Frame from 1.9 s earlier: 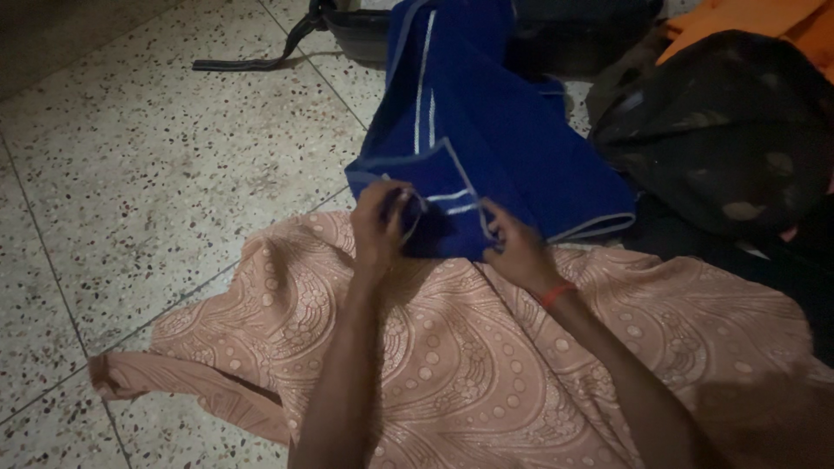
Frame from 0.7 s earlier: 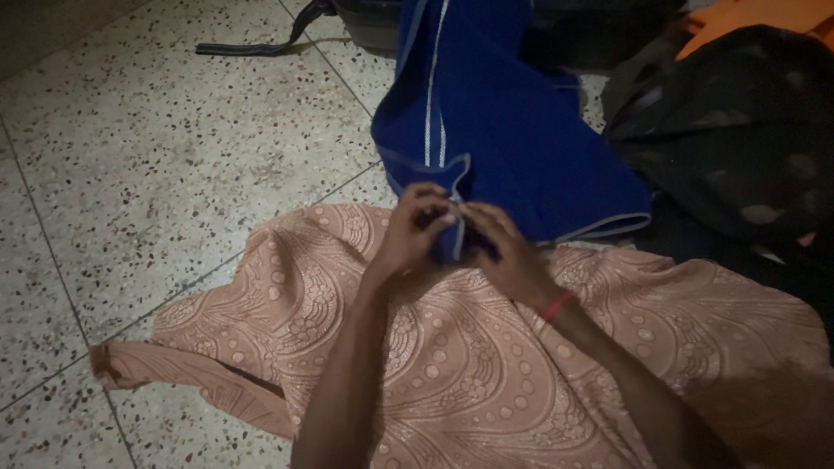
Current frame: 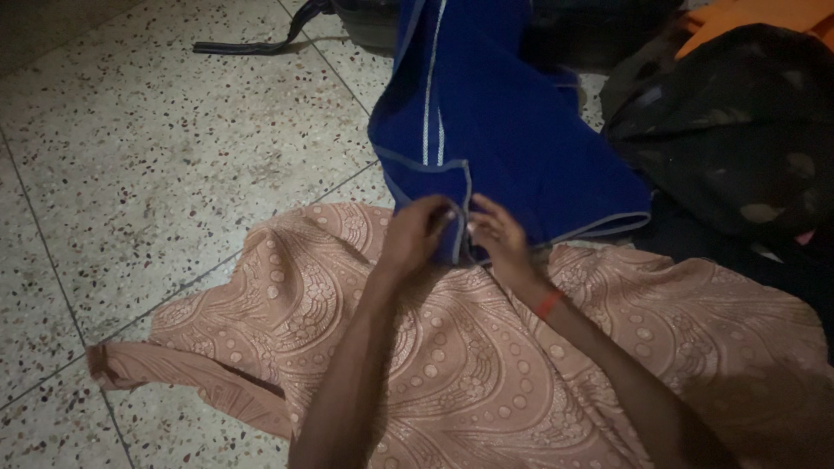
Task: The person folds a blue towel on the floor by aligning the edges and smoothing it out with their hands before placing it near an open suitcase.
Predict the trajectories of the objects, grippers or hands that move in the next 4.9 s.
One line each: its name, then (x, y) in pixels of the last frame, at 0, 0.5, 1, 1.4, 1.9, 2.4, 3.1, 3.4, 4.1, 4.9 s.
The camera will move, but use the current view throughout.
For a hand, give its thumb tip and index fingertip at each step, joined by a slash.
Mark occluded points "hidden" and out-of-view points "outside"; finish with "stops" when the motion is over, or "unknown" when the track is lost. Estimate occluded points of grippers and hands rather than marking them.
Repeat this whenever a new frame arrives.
left hand: (448, 214)/(452, 211) (443, 204)/(442, 196) (441, 206)/(451, 192) (413, 189)/(422, 182) (424, 196)/(432, 187) (452, 219)/(467, 208) (453, 212)/(464, 199) (417, 204)/(423, 184) (337, 183)/(334, 173) (338, 185)/(338, 168)
right hand: (469, 229)/(474, 201) (473, 228)/(477, 194) (468, 241)/(464, 208) (461, 245)/(464, 211) (482, 227)/(485, 207) (474, 228)/(476, 207) (477, 224)/(479, 208) (450, 255)/(461, 210) (471, 238)/(479, 216) (494, 224)/(496, 220)

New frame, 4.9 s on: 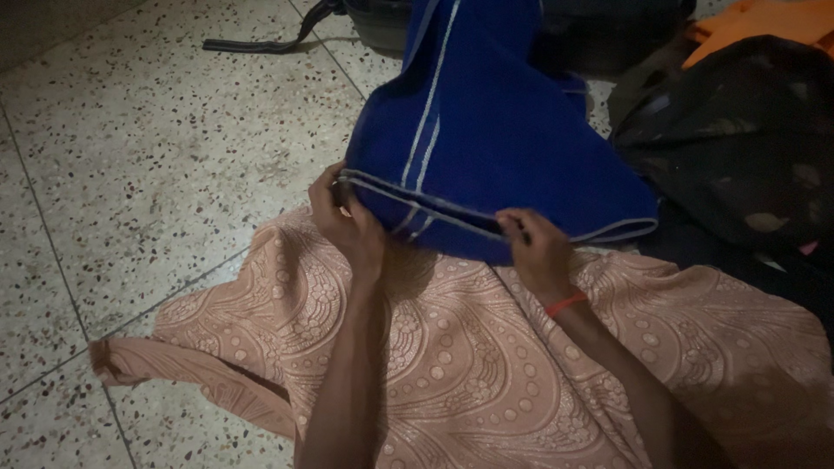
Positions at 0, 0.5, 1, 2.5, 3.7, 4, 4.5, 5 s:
left hand: (343, 184)/(343, 167) (338, 180)/(339, 167) (344, 172)/(345, 166) (401, 186)/(395, 175) (476, 235)/(462, 240) (476, 227)/(460, 224) (339, 171)/(351, 192) (381, 181)/(364, 188)
right hand: (499, 224)/(500, 220) (496, 222)/(509, 216) (512, 215)/(534, 209) (499, 224)/(496, 216) (495, 232)/(495, 221) (492, 233)/(491, 218) (519, 214)/(514, 205) (528, 207)/(526, 199)

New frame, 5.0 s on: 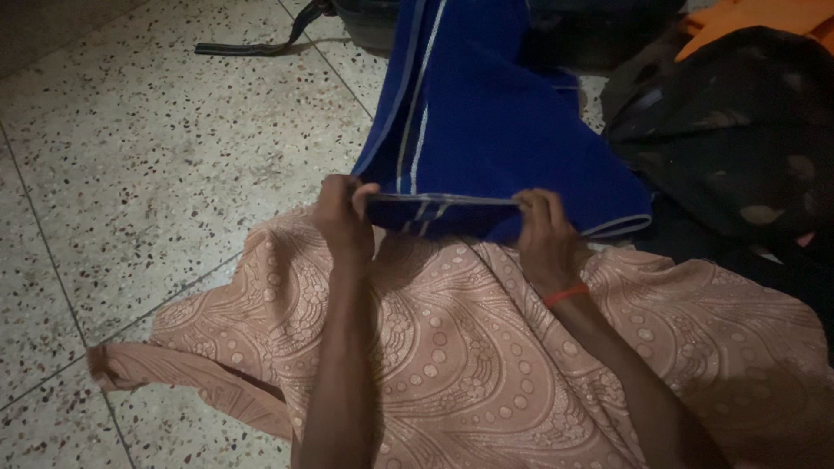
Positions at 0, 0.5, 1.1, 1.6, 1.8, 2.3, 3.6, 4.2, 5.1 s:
left hand: (376, 181)/(359, 188) (376, 181)/(369, 182) (394, 180)/(377, 189) (447, 207)/(421, 217) (453, 217)/(433, 224) (453, 229)/(430, 240) (445, 235)/(438, 211) (483, 245)/(464, 216) (427, 231)/(413, 217)
right hand: (523, 206)/(522, 197) (516, 214)/(516, 209) (516, 220)/(515, 221) (518, 222)/(515, 223) (519, 221)/(516, 222) (517, 218)/(516, 218) (518, 215)/(515, 211) (480, 229)/(480, 212) (487, 225)/(486, 215)

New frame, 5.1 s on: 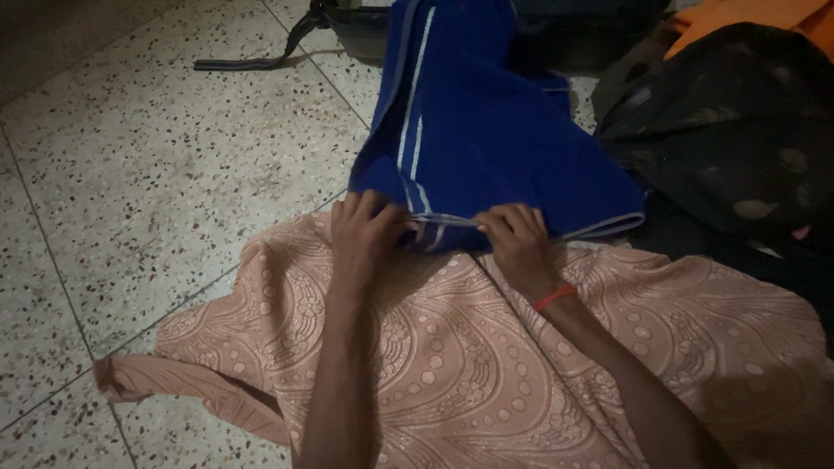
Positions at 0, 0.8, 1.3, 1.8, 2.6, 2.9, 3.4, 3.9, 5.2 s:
left hand: (421, 237)/(406, 223) (412, 226)/(418, 214) (410, 219)/(418, 220) (382, 220)/(390, 211) (377, 213)/(368, 195) (373, 214)/(371, 196) (364, 204)/(363, 189) (366, 203)/(363, 192) (442, 223)/(439, 221)

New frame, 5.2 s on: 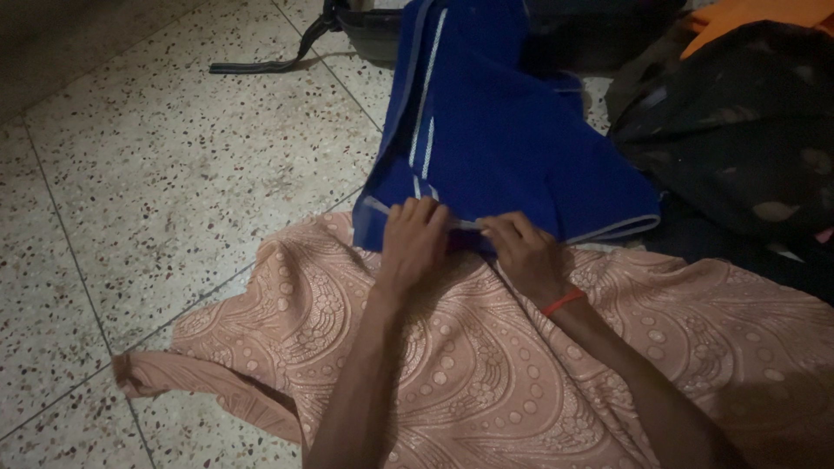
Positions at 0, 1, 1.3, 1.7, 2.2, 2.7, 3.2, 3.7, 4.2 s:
blue towel with white stripes: (487, 141) (482, 136) (478, 130) (469, 141) (482, 143) (474, 154) (475, 155) (466, 139) (465, 110)
left hand: (452, 222)/(448, 219) (408, 196)/(403, 198) (387, 193)/(384, 199) (336, 193)/(340, 192) (338, 192)/(344, 209) (398, 199)/(393, 203) (415, 225)/(416, 216) (399, 226)/(385, 201) (357, 142)/(362, 123)
right hand: (485, 235)/(484, 223) (532, 221)/(530, 201) (551, 214)/(546, 193) (614, 206)/(598, 178) (719, 200)/(724, 173) (545, 219)/(536, 190) (531, 257)/(523, 217) (570, 233)/(571, 192) (613, 158)/(608, 159)

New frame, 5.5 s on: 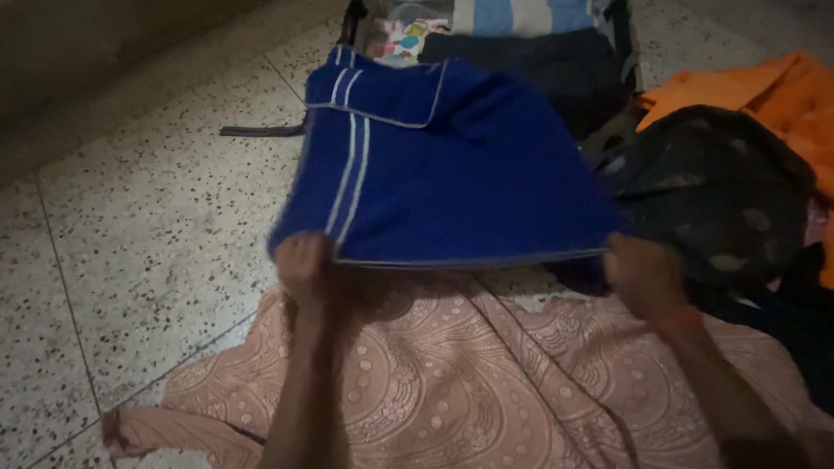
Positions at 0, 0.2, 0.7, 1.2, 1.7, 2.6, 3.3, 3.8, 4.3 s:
blue towel with white stripes: (450, 176) (441, 205) (442, 261) (398, 30) (463, 204) (479, 257) (474, 236) (477, 245) (472, 244)
left hand: (340, 242)/(334, 252) (320, 276)/(312, 287) (337, 291)/(335, 291) unknown
right hand: (614, 256)/(615, 260) (645, 286)/(644, 305) (611, 364)/(604, 346) (703, 141)/(696, 126) (645, 289)/(631, 272) (484, 367)/(476, 322) (521, 279)/(502, 251) (457, 327)/(438, 297) (480, 290)/(475, 272)

